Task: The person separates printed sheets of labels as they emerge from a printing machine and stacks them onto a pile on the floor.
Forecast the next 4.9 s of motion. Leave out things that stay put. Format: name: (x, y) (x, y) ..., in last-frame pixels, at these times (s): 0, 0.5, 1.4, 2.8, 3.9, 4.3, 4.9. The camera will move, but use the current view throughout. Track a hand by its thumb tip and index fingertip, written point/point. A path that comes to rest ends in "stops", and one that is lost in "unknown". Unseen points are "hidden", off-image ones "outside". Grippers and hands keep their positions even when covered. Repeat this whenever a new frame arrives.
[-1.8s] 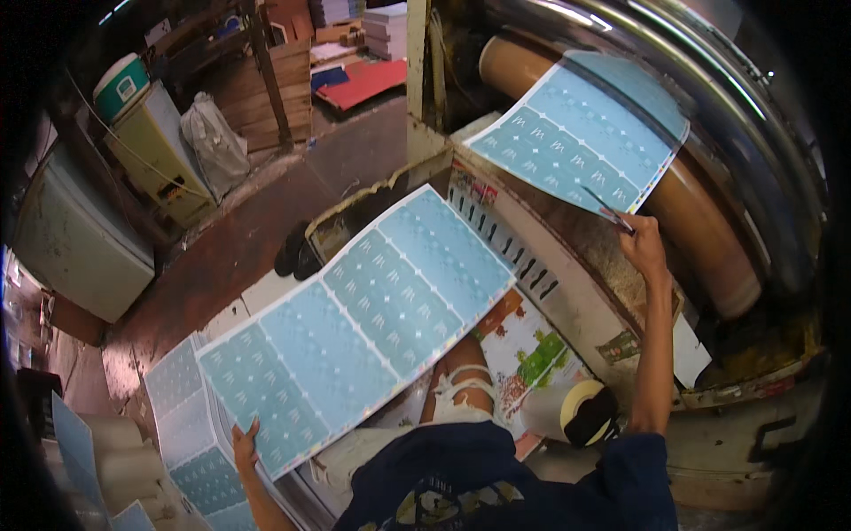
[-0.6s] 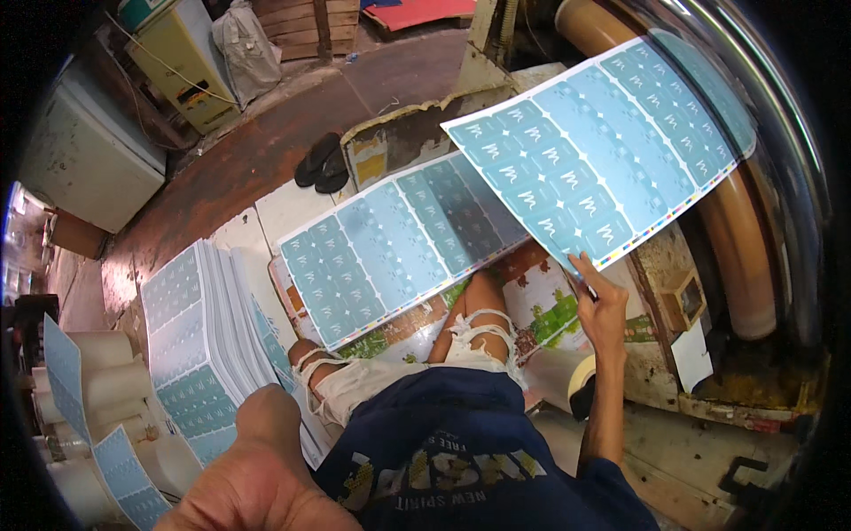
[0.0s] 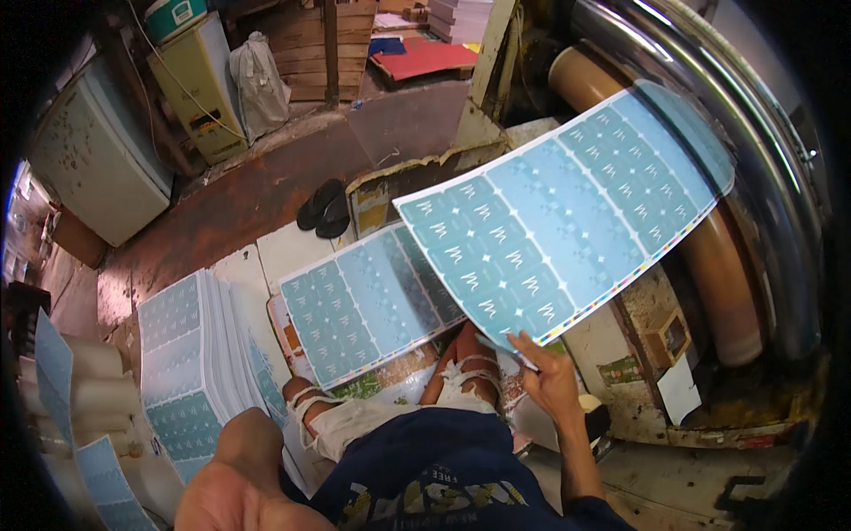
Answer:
knife with purple handle: (512, 354) (503, 374) (712, 238) (672, 219) (627, 264) (487, 361) (515, 353)
teal printed label sheet: (565, 212) (598, 203) (654, 164) (461, 257) (492, 217) (398, 301) (398, 301)
teal printed label sheet: hidden hidden (694, 125) (675, 140) (671, 142) (559, 223) (577, 204)
left hand: outside (416, 478)/(410, 469) (384, 313)/(374, 298) (288, 357)/(282, 349) (361, 363)/(327, 318) (349, 365)/(311, 341) (443, 332)/(437, 317)
right hand: (528, 365)/(515, 335) (521, 382)/(506, 351) (719, 224)/(709, 223) (679, 239)/(674, 220) (644, 282)/(637, 254) (509, 375)/(500, 347) (528, 379)/(522, 370)

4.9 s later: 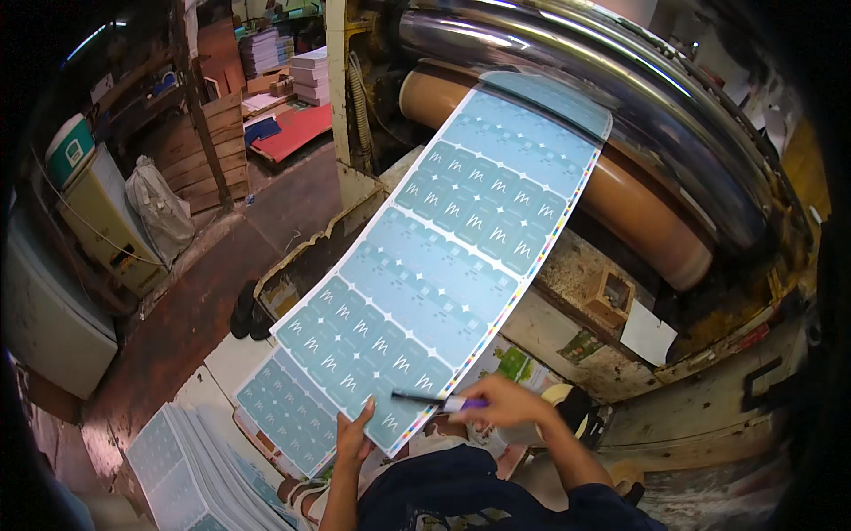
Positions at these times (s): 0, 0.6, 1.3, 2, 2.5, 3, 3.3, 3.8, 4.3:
knife with purple handle: (441, 401) (604, 228) (601, 210) (560, 202) (529, 232) (504, 278) (480, 309) (447, 357) (697, 214)
teal printed label sheet: (452, 239) (419, 297) (387, 332) (347, 363) (339, 354) (358, 334) (354, 349) (388, 303) (388, 303)
teal printed label sheet: hidden (536, 129) (536, 129) (532, 139) (519, 148) (520, 164) (522, 170) (513, 177) (497, 188)
left hand: (374, 403)/(366, 390) (321, 450)/(309, 434) (294, 483)/(285, 470) (267, 509)/(258, 500) (278, 457)/(263, 452) (327, 450)/(274, 429) (333, 453)/(284, 431) (391, 297)/(398, 295) (384, 338)/(370, 329)
right hand: (463, 420)/(456, 412) (606, 215)/(597, 222) (590, 219)/(596, 204) (581, 221)/(561, 207) (538, 244)/(527, 227) (520, 293)/(507, 270) (504, 321)/(492, 291) (481, 362)/(473, 333) (782, 363)/(769, 337)

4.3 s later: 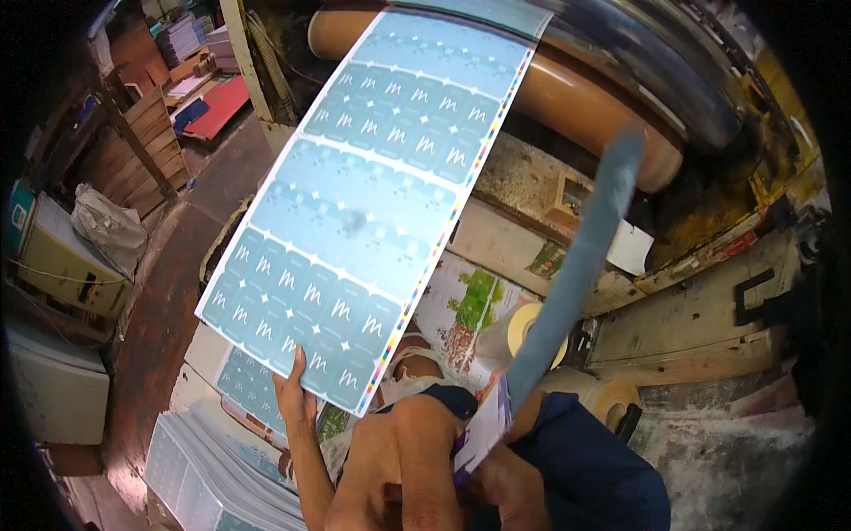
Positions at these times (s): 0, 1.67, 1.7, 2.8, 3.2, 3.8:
knife with purple handle: (545, 332) (538, 116) (523, 110) (447, 158) (392, 321) (379, 382)
teal printed label sheet: (386, 173) (347, 279) (342, 283) (290, 383) (283, 363) (292, 357)
teal printed label sheet: hidden (471, 45) (471, 45) (405, 110) (350, 215) (368, 218)
left hand: (303, 351)/(294, 339) (281, 450)/(273, 445) (281, 452)/(273, 447) (253, 505)/(249, 501) (258, 466)/(254, 465) (278, 397)/(254, 395)
right hand: outside (533, 118)/(536, 93) (534, 116)/(534, 86) (449, 175)/(433, 165) (415, 323)/(375, 314) (407, 377)/(372, 359)

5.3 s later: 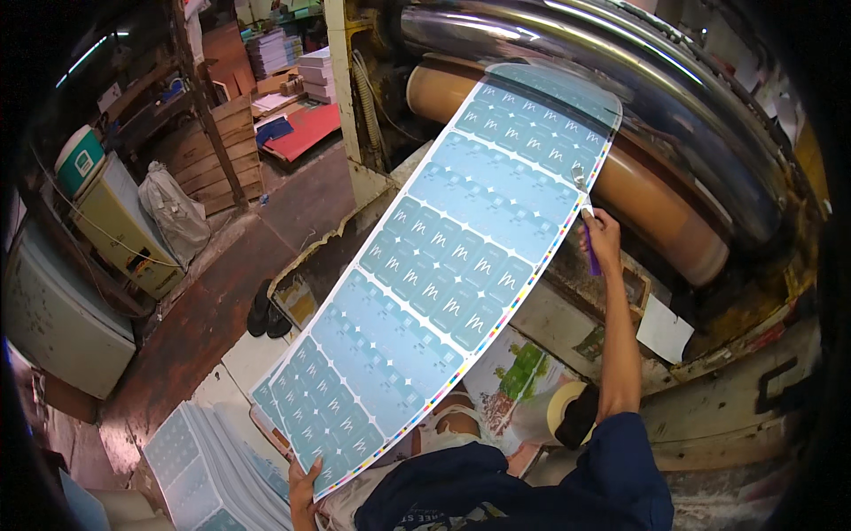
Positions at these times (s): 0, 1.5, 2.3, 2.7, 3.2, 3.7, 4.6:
knife with purple handle: (588, 223) (491, 282) (431, 375) (396, 422) (406, 451) (468, 342) (553, 311)
teal printed label sheet: (410, 312) (333, 368) (324, 378) (318, 389) (261, 423) (261, 423) hidden
teal printed label sheet: (536, 126) (448, 218) (418, 275) (418, 293) (433, 263) (420, 282) (337, 372)
left hand: (320, 460)/(313, 445) (291, 450)/(269, 447) (306, 472)/(273, 452) (320, 473)/(278, 456) (334, 376)/(343, 366) (307, 420)/(298, 406) (258, 487)/(250, 475)
right hand: (585, 210)/(581, 213) (508, 303)/(486, 284) (460, 383)/(442, 372) (433, 423)/(406, 403) (432, 447)/(399, 423) (484, 349)/(474, 346) (532, 309)/(545, 298)

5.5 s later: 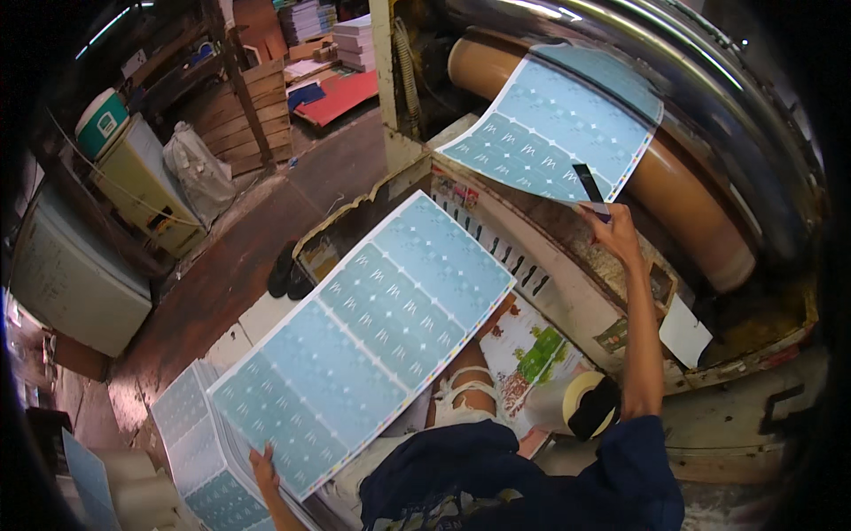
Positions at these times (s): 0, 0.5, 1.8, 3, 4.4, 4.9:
knife with purple handle: (594, 198) (558, 259) (547, 405) (691, 330) (616, 184) (554, 272)
teal printed label sheet: (362, 339) (385, 314) (354, 386) hidden hidden hidden
teal printed label sheet: (558, 130) (533, 177) (514, 259) (525, 258) (486, 279) (410, 338)
teal printed label sheet: hidden hidden hidden hidden (595, 126) (550, 193)
left hand: (268, 445)/(261, 438) (300, 383)/(292, 378) (410, 354)/(398, 337) (351, 392)/(341, 383) (321, 439)/(304, 440) (312, 410)/(299, 407)
right hand: (578, 211)/(578, 204) (551, 275)/(543, 260) (525, 401)/(529, 393) (697, 312)/(692, 317) (617, 199)/(612, 186) (557, 276)/(546, 260)

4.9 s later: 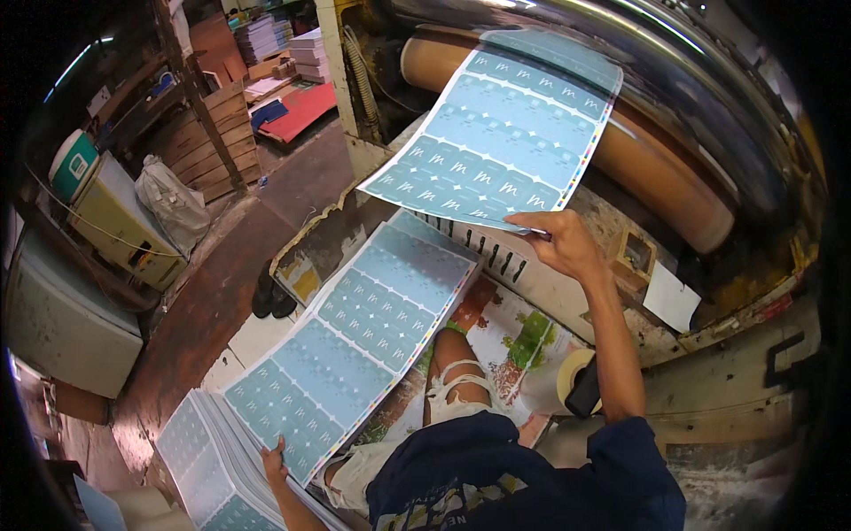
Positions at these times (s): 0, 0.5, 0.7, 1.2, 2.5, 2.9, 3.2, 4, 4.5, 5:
knife with purple handle: (525, 231) (478, 327) (425, 340) (631, 384) (636, 431) (652, 359) (618, 281) (527, 211) (534, 179) (416, 332)
teal printed label sheet: (352, 339) (349, 358) (349, 358) (349, 358) (349, 358) (349, 358) (349, 358) (349, 358) (349, 358) hidden
teal printed label sheet: (503, 135) (479, 197) (466, 198) (445, 201) (399, 309) (360, 317) (353, 342) (330, 333) (324, 390) (324, 359)
teal printed label sheet: hidden hidden hidden hidden hidden (504, 117) (504, 117) (475, 135) (491, 140) (452, 194)
left hand: (282, 438)/(269, 436) (297, 389)/(266, 387) (323, 324)/(338, 308) (344, 316)/(331, 302) (273, 441)/(272, 432) (249, 450)/(244, 444) (248, 456)/(241, 450) (232, 469)/(229, 465) (231, 485)/(230, 485) (269, 401)/(264, 400)
right hand: (530, 236)/(512, 218) (502, 334)/(477, 301) (471, 351)/(438, 311) (621, 366)/(619, 378) (652, 404)/(634, 416) (663, 342)/(653, 344) (622, 271)/(619, 263) (544, 204)/(518, 177) (556, 190)/(535, 177) (460, 340)/(442, 307)

